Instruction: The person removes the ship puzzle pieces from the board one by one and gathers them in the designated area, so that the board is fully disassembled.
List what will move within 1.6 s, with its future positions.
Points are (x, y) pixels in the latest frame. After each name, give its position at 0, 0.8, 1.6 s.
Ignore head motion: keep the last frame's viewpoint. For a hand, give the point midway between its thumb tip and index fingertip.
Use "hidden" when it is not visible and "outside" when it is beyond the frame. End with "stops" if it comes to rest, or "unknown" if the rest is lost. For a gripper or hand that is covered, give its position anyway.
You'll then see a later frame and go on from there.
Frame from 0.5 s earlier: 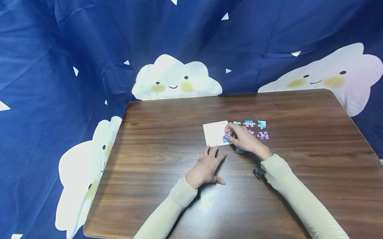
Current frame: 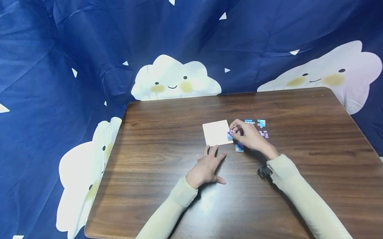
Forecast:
blue and purple puzzle piece: (230, 136) (257, 141) (266, 146)
right hand: (235, 131) (262, 137) (273, 143)

